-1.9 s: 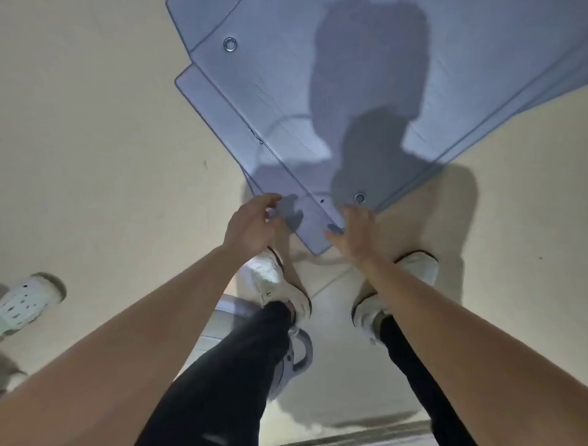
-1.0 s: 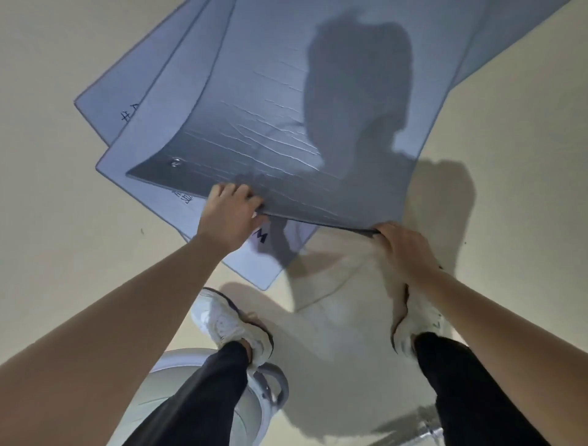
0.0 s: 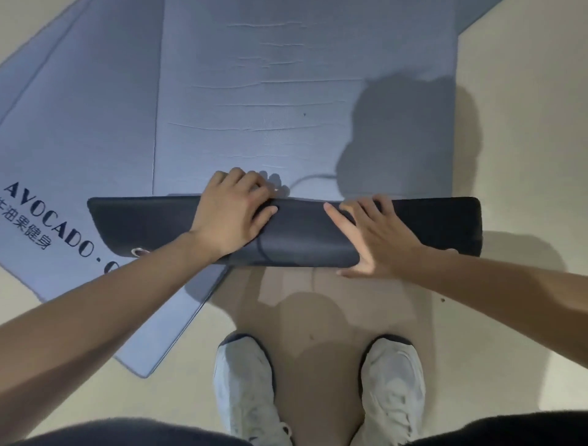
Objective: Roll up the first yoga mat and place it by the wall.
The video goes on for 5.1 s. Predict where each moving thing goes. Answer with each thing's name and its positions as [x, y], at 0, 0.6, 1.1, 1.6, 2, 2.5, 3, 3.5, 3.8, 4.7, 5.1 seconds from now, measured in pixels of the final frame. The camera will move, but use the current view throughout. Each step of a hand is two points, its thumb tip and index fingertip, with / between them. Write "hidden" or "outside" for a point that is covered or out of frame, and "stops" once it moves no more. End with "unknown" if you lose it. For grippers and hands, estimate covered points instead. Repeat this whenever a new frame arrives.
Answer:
blue-grey yoga mat with black underside: [299, 129] [298, 145] [305, 162] [303, 144] [302, 122] [303, 63] [307, 40] [312, 113] [322, 194] [327, 172] [330, 149]
left hand: [275, 207]/[264, 196] [288, 256]/[261, 214] [299, 254]/[273, 245] [296, 209]/[272, 190] [289, 238]/[277, 178] [281, 168]/[281, 139] [301, 172]/[292, 100] [296, 215]/[291, 152] [307, 301]/[308, 247] [316, 258]/[319, 225] [328, 248]/[322, 185]
right hand: [336, 273]/[335, 205] [335, 254]/[338, 226] [345, 250]/[358, 237] [332, 248]/[346, 193] [332, 208]/[336, 170] [326, 200]/[338, 137] [326, 146]/[332, 94] [335, 195]/[337, 157] [352, 275]/[355, 254] [345, 280]/[351, 219] [356, 220]/[375, 173]

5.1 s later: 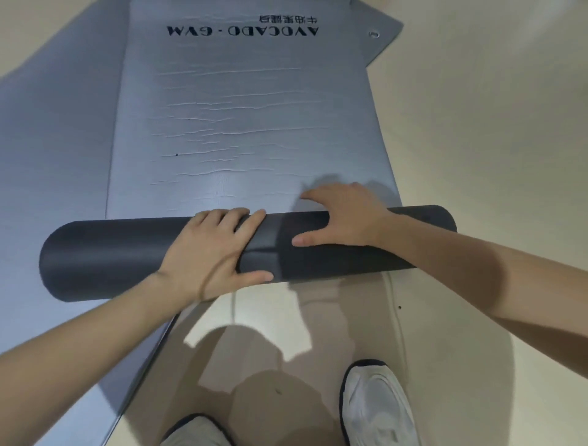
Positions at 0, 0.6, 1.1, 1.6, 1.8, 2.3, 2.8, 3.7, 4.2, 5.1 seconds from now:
blue-grey yoga mat with black underside: [253, 175] [252, 146] [255, 131] [256, 116] [261, 131] [259, 267] [255, 293] [248, 252] [241, 221] [240, 164]
left hand: [270, 272]/[254, 213] [260, 199]/[249, 174] [261, 218]/[253, 150] [259, 182]/[259, 117] [262, 186]/[260, 130] [263, 333]/[273, 290] [286, 396]/[259, 297] [264, 294]/[253, 248] [253, 230]/[242, 188] [237, 213]/[218, 129]
right hand: [293, 237]/[302, 194] [293, 236]/[302, 172] [288, 180]/[304, 142] [288, 183]/[294, 123] [290, 184]/[297, 137] [312, 318]/[300, 279] [312, 329]/[298, 293] [278, 284]/[270, 221] [278, 260]/[280, 204] [272, 206]/[271, 126]

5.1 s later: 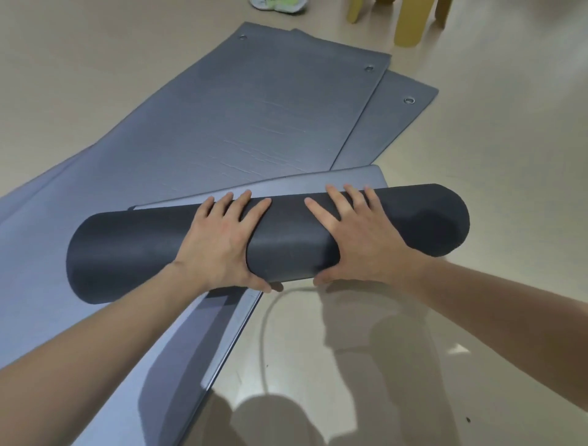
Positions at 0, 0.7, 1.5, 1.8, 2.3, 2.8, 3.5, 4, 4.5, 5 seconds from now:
blue-grey yoga mat with black underside: [280, 237] [280, 353] [300, 365] [253, 335] [295, 267] [281, 235] hidden hidden hidden hidden
left hand: [275, 291]/[261, 202] [273, 357]/[276, 294] [330, 389]/[310, 283] [346, 329]/[340, 274] [361, 322]/[355, 234] [369, 272]/[347, 211] unknown
right hand: [312, 281]/[312, 199] [333, 342]/[314, 284] [344, 323]/[341, 267] [372, 326]/[379, 260] [438, 298]/[481, 237] [451, 257]/[494, 205] unknown

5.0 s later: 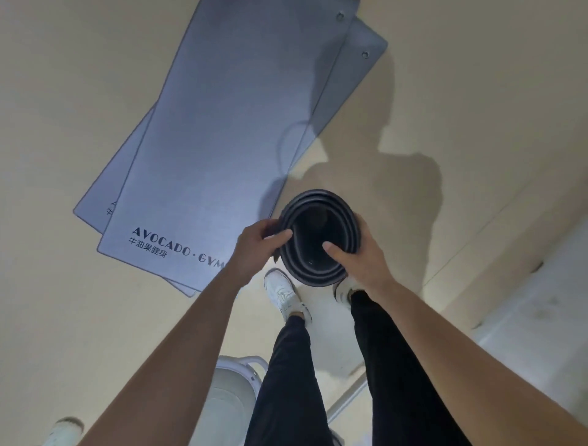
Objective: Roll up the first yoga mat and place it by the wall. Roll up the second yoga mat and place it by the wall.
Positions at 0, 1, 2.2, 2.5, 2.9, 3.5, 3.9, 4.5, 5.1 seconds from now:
blue-grey yoga mat with black underside: [317, 237] [542, 206] outside outside outside outside outside outside hidden
left hand: [289, 232]/[287, 230] outside outside outside outside outside outside outside outside
right hand: [327, 242]/[345, 212] outside outside outside outside outside outside outside outside

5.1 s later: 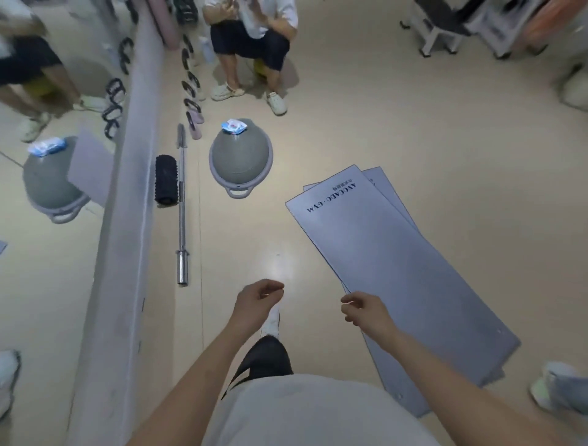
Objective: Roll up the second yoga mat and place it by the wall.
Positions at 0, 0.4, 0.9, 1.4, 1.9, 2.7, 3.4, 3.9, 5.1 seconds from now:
blue-grey yoga mat with black underside: [400, 271] [400, 271] [400, 271] [400, 271] [335, 215] [338, 209] [316, 238] [318, 242] [325, 245]
left hand: [280, 294]/[284, 290] [312, 191]/[314, 191] [345, 127]/[344, 134] [314, 160]/[313, 164] [301, 195]/[302, 195] [315, 186]/[323, 188] [295, 222]/[295, 218] [301, 232]/[305, 234] [300, 229]/[311, 233]
right hand: [344, 311]/[341, 306] [357, 204]/[356, 201] [356, 159]/[358, 161] [322, 174]/[324, 181] [294, 200]/[307, 209] [294, 208]/[296, 210] [267, 255]/[267, 259] [279, 240]/[295, 242] [289, 241]/[296, 248]

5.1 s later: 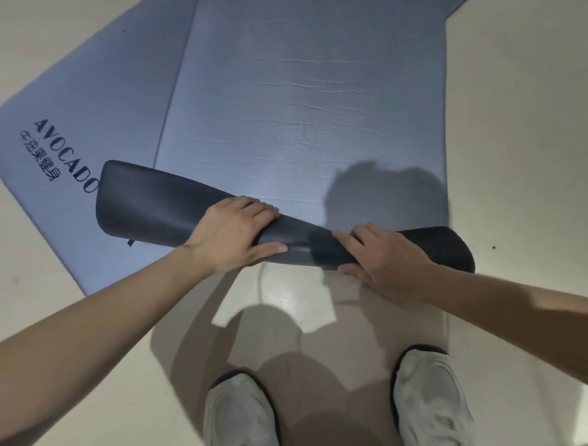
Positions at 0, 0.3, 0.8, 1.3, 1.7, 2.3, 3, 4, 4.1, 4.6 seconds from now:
blue-grey yoga mat with black underside: [308, 133] [309, 118] [308, 98] [311, 84] [312, 72] [309, 149] [309, 127] [309, 104] [309, 122] [309, 170]
left hand: [284, 244]/[275, 211] [271, 220]/[248, 197] [283, 168]/[273, 158] [297, 197]/[284, 145] [303, 160]/[273, 133] [316, 234]/[301, 214] [297, 234]/[303, 182] [297, 200]/[279, 151] [294, 217]/[277, 175] [310, 296]/[294, 216]
right hand: [340, 263]/[342, 236] [342, 214]/[337, 205] [329, 234]/[333, 176] [329, 188]/[328, 155] [333, 188]/[350, 128] [365, 247]/[366, 229] [356, 213]/[369, 184] [361, 175]/[374, 159] [362, 192]/[368, 185] [364, 245]/[365, 240]

